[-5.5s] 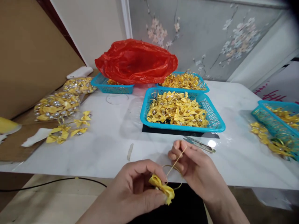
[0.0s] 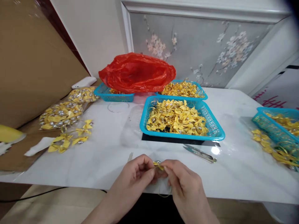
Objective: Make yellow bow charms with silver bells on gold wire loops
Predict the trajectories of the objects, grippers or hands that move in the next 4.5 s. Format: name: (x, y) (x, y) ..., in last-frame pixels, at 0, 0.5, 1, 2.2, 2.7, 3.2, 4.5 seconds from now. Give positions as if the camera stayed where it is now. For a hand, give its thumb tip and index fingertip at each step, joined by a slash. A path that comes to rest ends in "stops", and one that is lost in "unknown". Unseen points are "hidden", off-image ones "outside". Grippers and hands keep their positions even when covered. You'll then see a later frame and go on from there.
yellow bow charm with silver bell and gold loop: (158, 166) (156, 164) (156, 162) (150, 162) (162, 169) (159, 167) (155, 166)
thin gold thread: (164, 195) (153, 195) (146, 200) (147, 195) (154, 167) (153, 175) (146, 166)
left hand: (158, 168)/(154, 175) (155, 171)/(153, 171) (145, 175)/(151, 177) (147, 170)/(157, 172) (149, 167)/(152, 176) (155, 174)/(154, 174) (142, 162)/(141, 160)
right hand: (168, 167)/(159, 170) (165, 175)/(154, 170) (164, 170)/(155, 172) (161, 168)/(150, 165) (170, 160)/(168, 166) (167, 161)/(166, 166) (168, 170)/(163, 177)

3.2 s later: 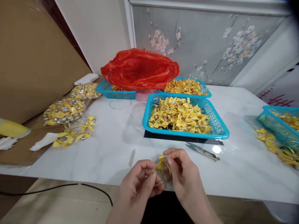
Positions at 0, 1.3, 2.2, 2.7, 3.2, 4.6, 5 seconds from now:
yellow bow charm with silver bell and gold loop: (161, 164) (157, 163) (159, 165) (158, 167) (167, 163) (164, 184) (161, 176)
thin gold thread: (156, 171) (148, 162) (155, 166) (145, 171) (155, 174) (169, 174) (169, 175)
left hand: (157, 170)/(157, 170) (145, 158)/(144, 156) (143, 157)/(145, 149) (131, 157)/(134, 154) (154, 178)/(147, 195) (171, 177)/(176, 191) (156, 166)/(164, 179)
right hand: (169, 158)/(168, 163) (170, 166)/(166, 174) (170, 171)/(162, 172) (174, 166)/(169, 172) (179, 153)/(178, 161) (177, 165)/(175, 175) (176, 159)/(176, 172)

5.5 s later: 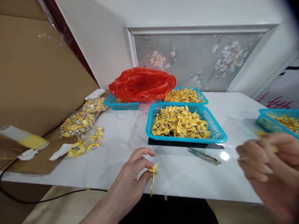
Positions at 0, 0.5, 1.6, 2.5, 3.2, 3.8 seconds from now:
yellow bow charm with silver bell and gold loop: (154, 172) (157, 167) (163, 177) (164, 184) (167, 187) (161, 179)
metal thread snips: (205, 157) (205, 157) (217, 165) hidden (175, 187) (183, 172)
left hand: (145, 169)/(153, 175) (155, 165)/(161, 161) (154, 174)/(163, 172) (157, 180)/(166, 180) (158, 182)/(170, 183) (153, 176)/(165, 171)

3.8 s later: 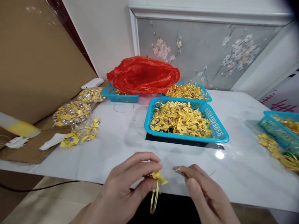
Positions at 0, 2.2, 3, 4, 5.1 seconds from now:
yellow bow charm with silver bell and gold loop: (157, 178) (149, 169) (147, 165) (147, 174) (148, 180)
metal thread snips: (181, 172) (185, 166) (191, 164) stops
left hand: (149, 174)/(162, 170) (152, 170)/(148, 160) (139, 177)/(159, 162) (143, 170)/(142, 188) (147, 180)/(151, 172)
right hand: (187, 178)/(175, 170) (189, 175)/(180, 171) (148, 170)/(148, 169) (159, 175)/(155, 154) (158, 175)/(152, 164)

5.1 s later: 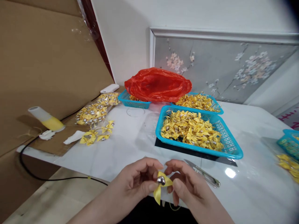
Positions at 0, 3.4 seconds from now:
yellow bow charm with silver bell and gold loop: (161, 182) (108, 126)
metal thread snips: (203, 173) (210, 169)
left hand: (161, 182)/(164, 175) (110, 127)/(114, 123)
right hand: (171, 179)/(164, 167) (223, 185)/(216, 186)

